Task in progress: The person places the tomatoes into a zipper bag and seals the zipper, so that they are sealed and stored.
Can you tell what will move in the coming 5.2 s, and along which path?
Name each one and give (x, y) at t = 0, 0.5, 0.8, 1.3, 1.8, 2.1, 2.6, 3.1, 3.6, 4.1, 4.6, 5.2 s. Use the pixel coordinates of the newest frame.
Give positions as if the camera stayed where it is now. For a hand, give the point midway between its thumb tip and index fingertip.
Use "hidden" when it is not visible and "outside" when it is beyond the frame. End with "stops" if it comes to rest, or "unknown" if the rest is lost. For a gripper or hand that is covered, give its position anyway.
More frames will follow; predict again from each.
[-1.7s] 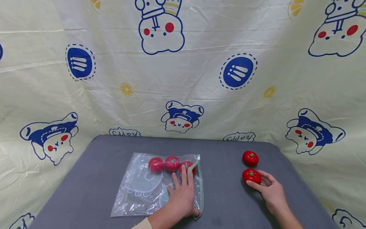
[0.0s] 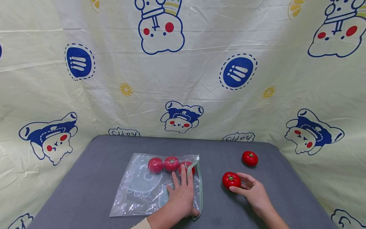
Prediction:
red tomato: (231, 181) (225, 180) (221, 181) (215, 182) (210, 182) (207, 182) (203, 181) (201, 180) (200, 179) (198, 178) (197, 176) (194, 174)
right hand: (238, 178) (232, 177) (229, 178) (223, 178) (218, 179) (215, 179) (212, 177) (209, 176) (209, 175) (207, 174) (205, 174) (203, 173)

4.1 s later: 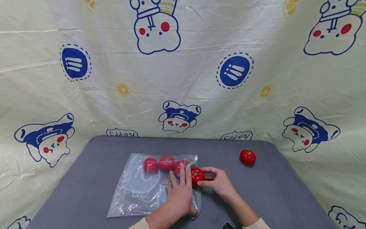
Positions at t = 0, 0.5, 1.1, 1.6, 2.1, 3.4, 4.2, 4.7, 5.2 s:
red tomato: (196, 177) (195, 175) (192, 174) (189, 172) (186, 170) (186, 174) stops
right hand: (205, 173) (203, 173) (201, 172) (200, 171) (199, 170) (207, 168) (230, 156) (248, 150) (254, 151)

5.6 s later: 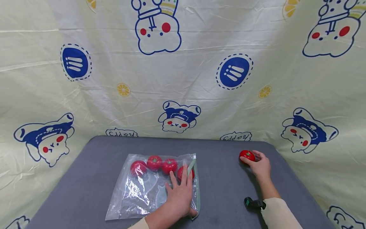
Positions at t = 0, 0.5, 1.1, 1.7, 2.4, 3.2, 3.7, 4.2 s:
red tomato: (247, 157) (247, 157) (247, 157) (247, 158) (247, 158) (245, 162) (236, 165) (225, 167)
right hand: (253, 153) (253, 154) (253, 155) (253, 155) (253, 155) (250, 160) (241, 162) (230, 164)

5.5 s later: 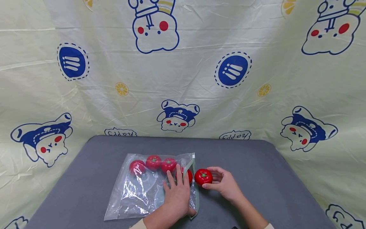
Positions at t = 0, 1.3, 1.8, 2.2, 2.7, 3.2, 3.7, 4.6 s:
red tomato: (203, 177) (195, 179) (193, 177) (191, 177) (189, 177) (185, 176) (182, 176) (180, 176)
right hand: (210, 175) (203, 176) (201, 175) (200, 175) (200, 176) (198, 176) (197, 175) (205, 180)

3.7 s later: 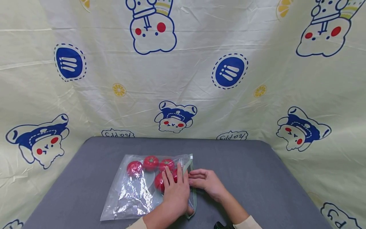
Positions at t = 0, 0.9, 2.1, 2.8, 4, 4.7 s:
clear zipper bag: (151, 186) (150, 186) (151, 186) (151, 186) (153, 187) (165, 187)
red tomato: (163, 181) (163, 181) (163, 181) (163, 181) (163, 181) (171, 189)
red tomato: (135, 169) (135, 169) (135, 169) (135, 169) (135, 169) (140, 185)
right hand: (195, 176) (202, 180) (205, 199) (198, 212) (202, 213) (217, 187)

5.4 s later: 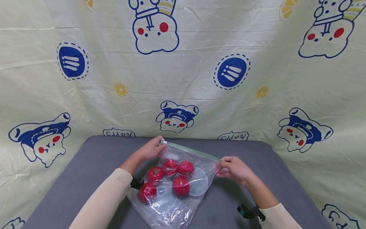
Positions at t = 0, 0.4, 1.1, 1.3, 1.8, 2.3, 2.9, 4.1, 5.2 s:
clear zipper bag: (173, 183) (178, 183) (180, 180) (180, 179) (179, 176) stops
red tomato: (181, 186) (186, 182) stops
red tomato: (147, 193) (157, 198) (166, 200) stops
red tomato: (156, 175) (159, 177) (162, 180) stops
left hand: (172, 146) (169, 147) (164, 146) (165, 146) (163, 141) stops
right hand: (222, 164) (220, 152) (212, 140) (212, 139) (211, 140) (212, 140) (211, 140) (206, 133) (177, 134)

